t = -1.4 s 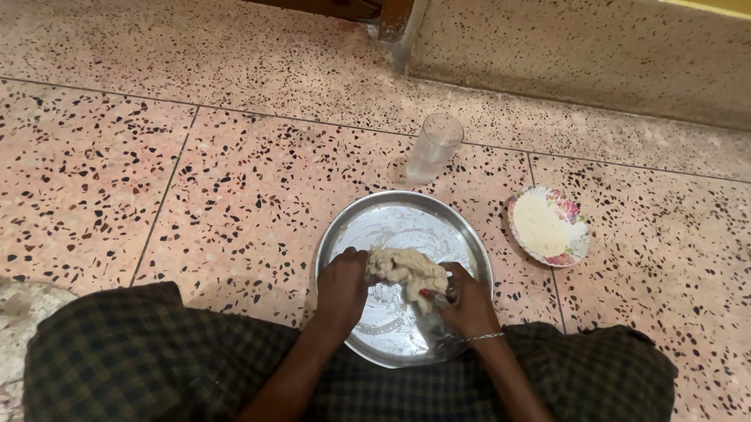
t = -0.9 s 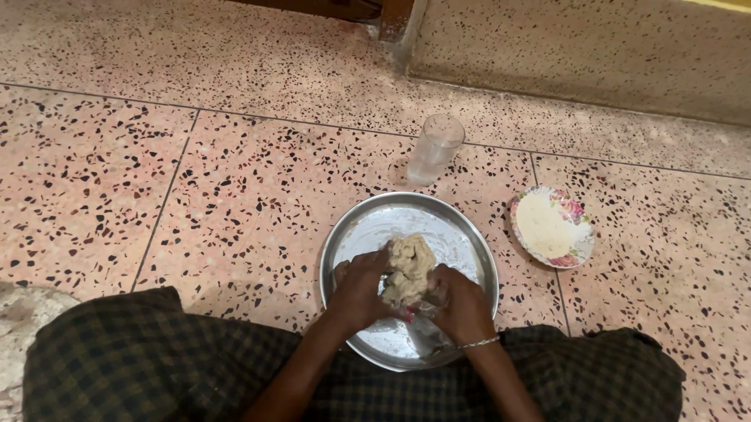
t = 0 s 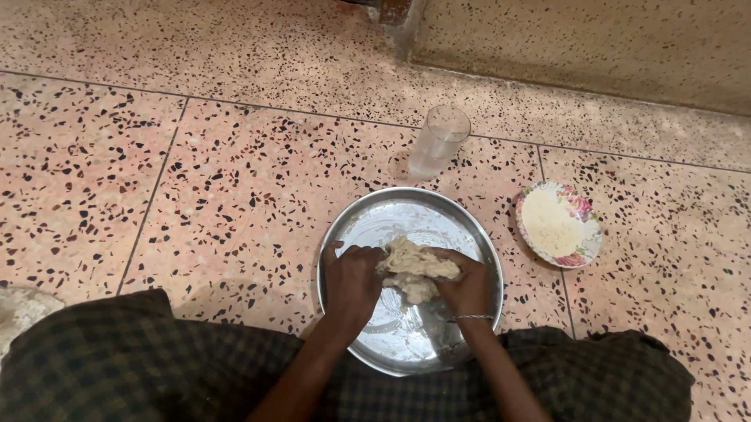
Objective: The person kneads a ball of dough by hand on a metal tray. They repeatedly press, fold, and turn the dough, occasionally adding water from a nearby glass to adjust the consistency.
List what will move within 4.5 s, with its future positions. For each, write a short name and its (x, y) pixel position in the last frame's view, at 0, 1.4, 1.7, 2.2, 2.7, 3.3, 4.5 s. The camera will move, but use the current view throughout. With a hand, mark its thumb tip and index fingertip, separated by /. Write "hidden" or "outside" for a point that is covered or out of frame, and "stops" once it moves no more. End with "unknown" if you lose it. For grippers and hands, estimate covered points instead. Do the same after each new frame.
left hand: (378, 273)/(385, 257) (388, 263)/(393, 243) (392, 262)/(395, 246) (410, 295)/(414, 252) (381, 258)/(388, 241) (401, 306)/(394, 233) (393, 252)/(380, 254)
right hand: (427, 275)/(430, 251) (431, 276)/(424, 256) (424, 276)/(424, 258) (418, 306)/(424, 267) (445, 286)/(444, 260) (426, 311)/(425, 256) (443, 280)/(442, 258)

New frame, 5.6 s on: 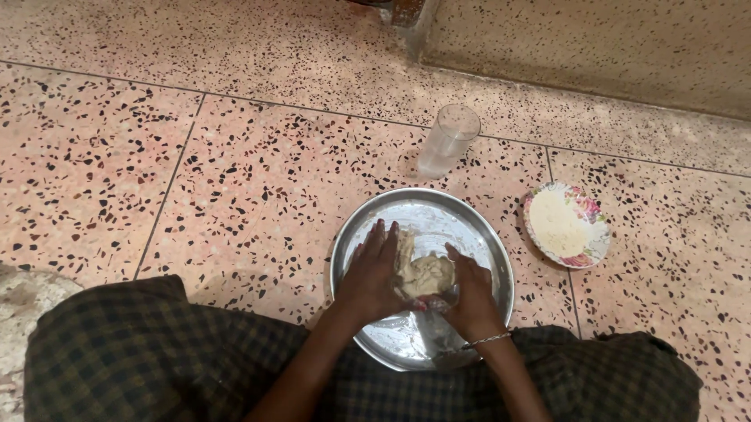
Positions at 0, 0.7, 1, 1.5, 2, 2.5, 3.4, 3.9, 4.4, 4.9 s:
beige lump of dough: (426, 274) (421, 269) (421, 271) (417, 275) (420, 278) (419, 273) (425, 265) (425, 256) (427, 273) (419, 275)
left hand: (424, 313)/(392, 225) (392, 263)/(405, 241) (396, 266)/(397, 239) (414, 295)/(410, 250) (419, 319)/(391, 227) (391, 276)/(396, 255) (388, 260)/(392, 245) (386, 244)/(380, 232) (409, 259)/(402, 251) (403, 288)/(411, 242)
right hand: (428, 309)/(447, 244) (446, 285)/(446, 265) (448, 284)/(451, 268) (435, 304)/(436, 275) (424, 314)/(432, 270) (431, 319)/(426, 241) (452, 275)/(457, 257) (472, 267)/(473, 254) (451, 288)/(461, 232) (417, 304)/(417, 238)

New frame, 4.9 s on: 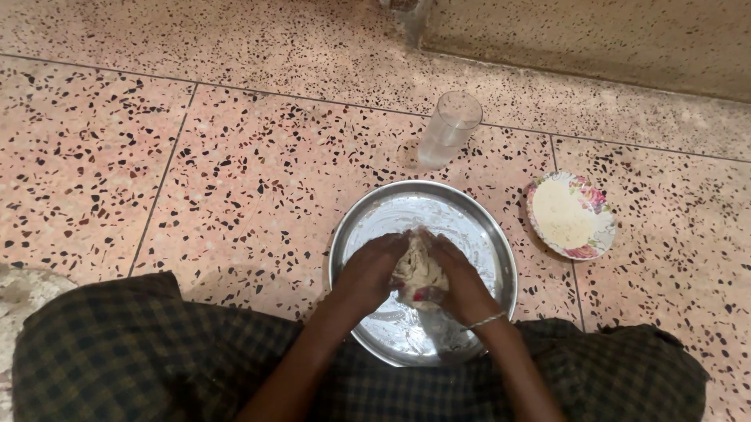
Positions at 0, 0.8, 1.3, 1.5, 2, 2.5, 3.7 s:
left hand: (402, 281)/(410, 235) (369, 254)/(382, 237) (415, 284)/(396, 230) (427, 311)/(399, 234) (409, 271)/(400, 252) (389, 246)/(384, 242) (388, 259)/(403, 242)
right hand: (416, 298)/(416, 231) (444, 264)/(448, 250) (445, 273)/(454, 216) (427, 290)/(442, 231) (415, 280)/(416, 253) (434, 263)/(436, 245) (433, 284)/(434, 263)

